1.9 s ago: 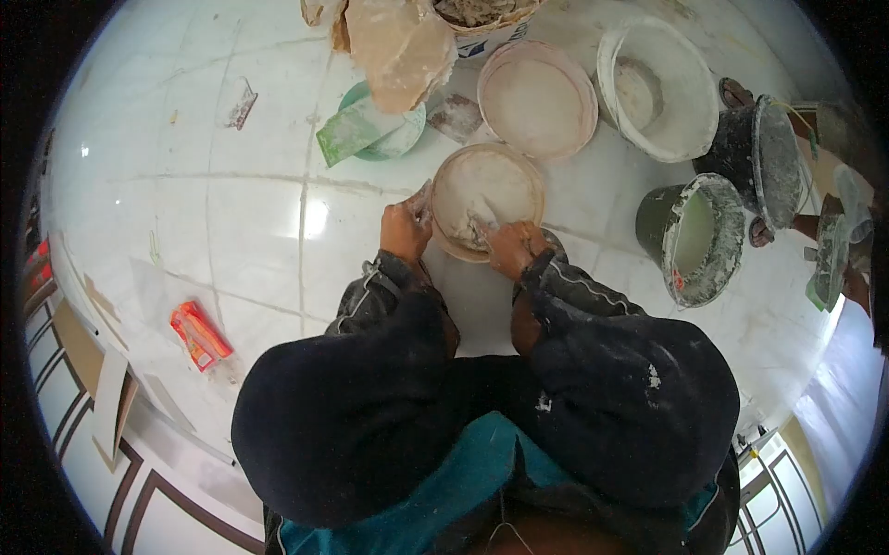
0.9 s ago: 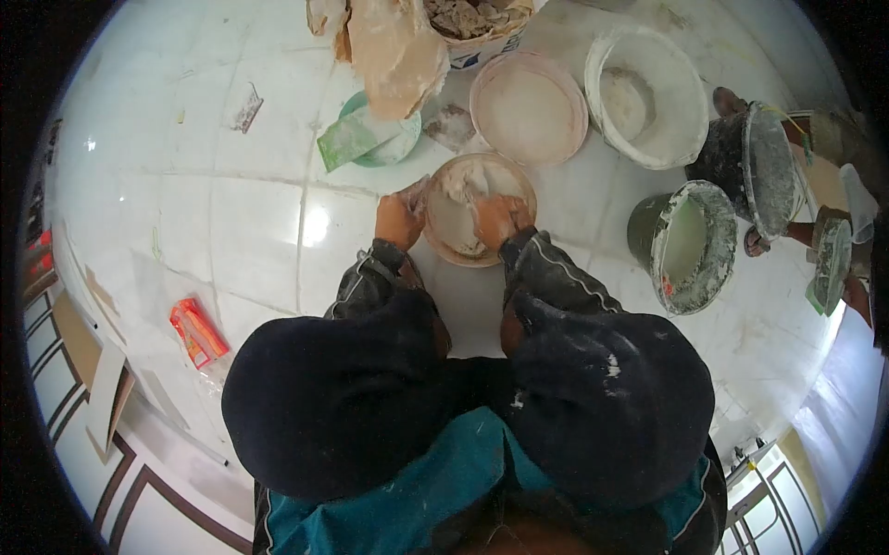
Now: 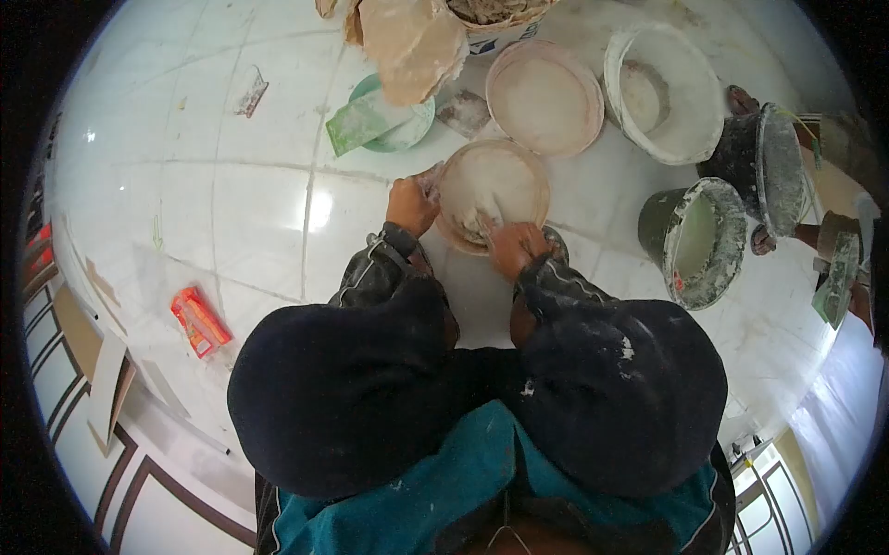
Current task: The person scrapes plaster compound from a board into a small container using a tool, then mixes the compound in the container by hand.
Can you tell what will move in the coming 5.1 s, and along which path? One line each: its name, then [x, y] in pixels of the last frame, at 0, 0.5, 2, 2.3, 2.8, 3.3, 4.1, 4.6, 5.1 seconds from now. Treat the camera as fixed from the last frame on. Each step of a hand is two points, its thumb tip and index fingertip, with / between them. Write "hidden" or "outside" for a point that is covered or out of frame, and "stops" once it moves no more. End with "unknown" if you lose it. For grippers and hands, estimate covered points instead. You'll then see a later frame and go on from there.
tan round mixing basin: [492, 197] [491, 197] [486, 199] [479, 207] [480, 201] [475, 215] stops
small plaster-covered putty knife: [488, 216] [470, 192] [515, 166] [489, 168] [481, 155] [460, 187] [461, 170] [446, 183] [440, 195]
left hand: [435, 192]/[435, 171] [428, 189]/[430, 168] [437, 224]/[428, 193] [432, 232]/[422, 201] [439, 229]/[427, 205] [427, 240]/[416, 213] stops
right hand: [496, 242]/[488, 226] [474, 228]/[467, 198] [544, 139]/[537, 142] [506, 141]/[503, 144] [478, 122]/[482, 131] [459, 149]/[463, 165] [455, 140]/[455, 143] [441, 146]/[446, 164] [432, 174]/[433, 170]

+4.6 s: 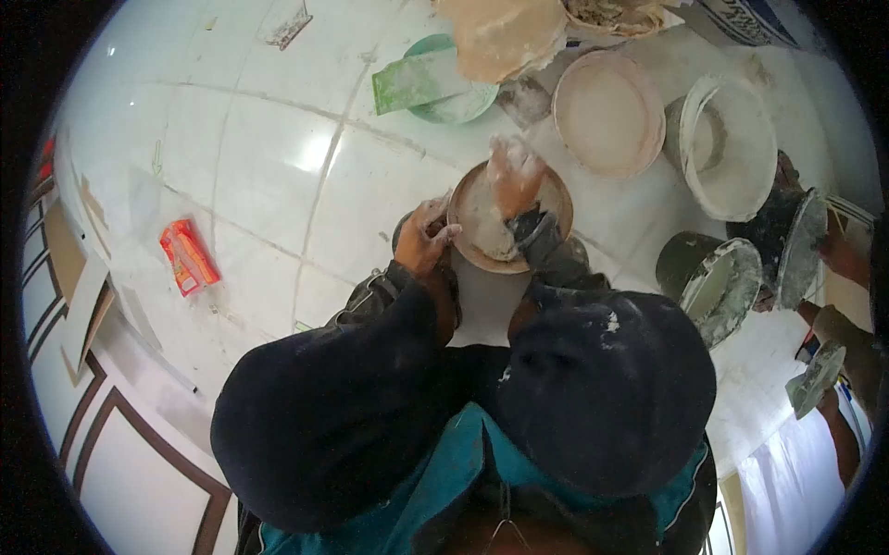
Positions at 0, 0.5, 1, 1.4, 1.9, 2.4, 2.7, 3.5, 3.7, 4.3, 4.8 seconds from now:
tan round mixing basin: [510, 215] [509, 214] [508, 215] [508, 214] [509, 214] [511, 214] [510, 214] [511, 212] [513, 210] [517, 205] [522, 200]
small plaster-covered putty knife: [495, 175] [481, 182] [501, 171] [518, 171] [507, 169] [504, 172] [496, 177] [497, 206] [519, 203] [513, 196] [510, 159]
left hand: [457, 228]/[452, 195] [459, 229]/[452, 196] [459, 226]/[453, 193] [459, 228]/[453, 193] [461, 226]/[454, 192] [460, 230]/[453, 195] [460, 227]/[452, 194] [461, 224]/[453, 194] [462, 221]/[454, 193] [468, 199]/[463, 167] [466, 215]/[461, 188]
right hand: [500, 134]/[499, 154] [478, 158]/[480, 154] [501, 140]/[501, 135] [540, 134]/[535, 143] [519, 130]/[520, 137] [515, 138]/[515, 147] [505, 137]/[509, 153] [516, 167]/[518, 167] [520, 173]/[526, 157] [514, 175]/[524, 153] [532, 123]/[551, 113]

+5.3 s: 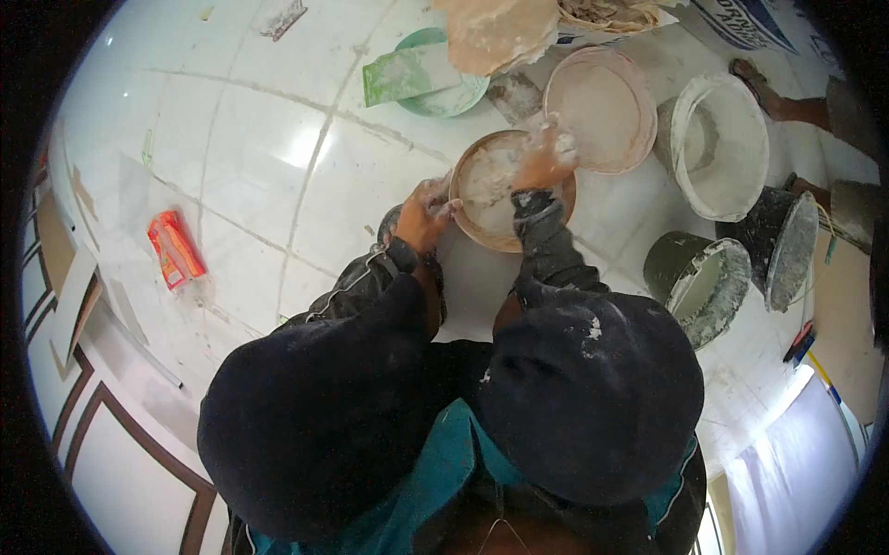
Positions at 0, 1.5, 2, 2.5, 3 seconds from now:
tan round mixing basin: [511, 191] [501, 202] stops
small plaster-covered putty knife: [517, 161] [497, 173] [490, 162] [494, 174] [503, 158]
left hand: [458, 204]/[454, 181] [442, 218]/[439, 189] [436, 212]/[434, 182] [438, 188]/[446, 160] [438, 180]/[451, 152]
right hand: [537, 126]/[554, 119] [507, 142]/[514, 130] [499, 123]/[502, 125] [510, 139]/[511, 137] [509, 118]/[508, 126]

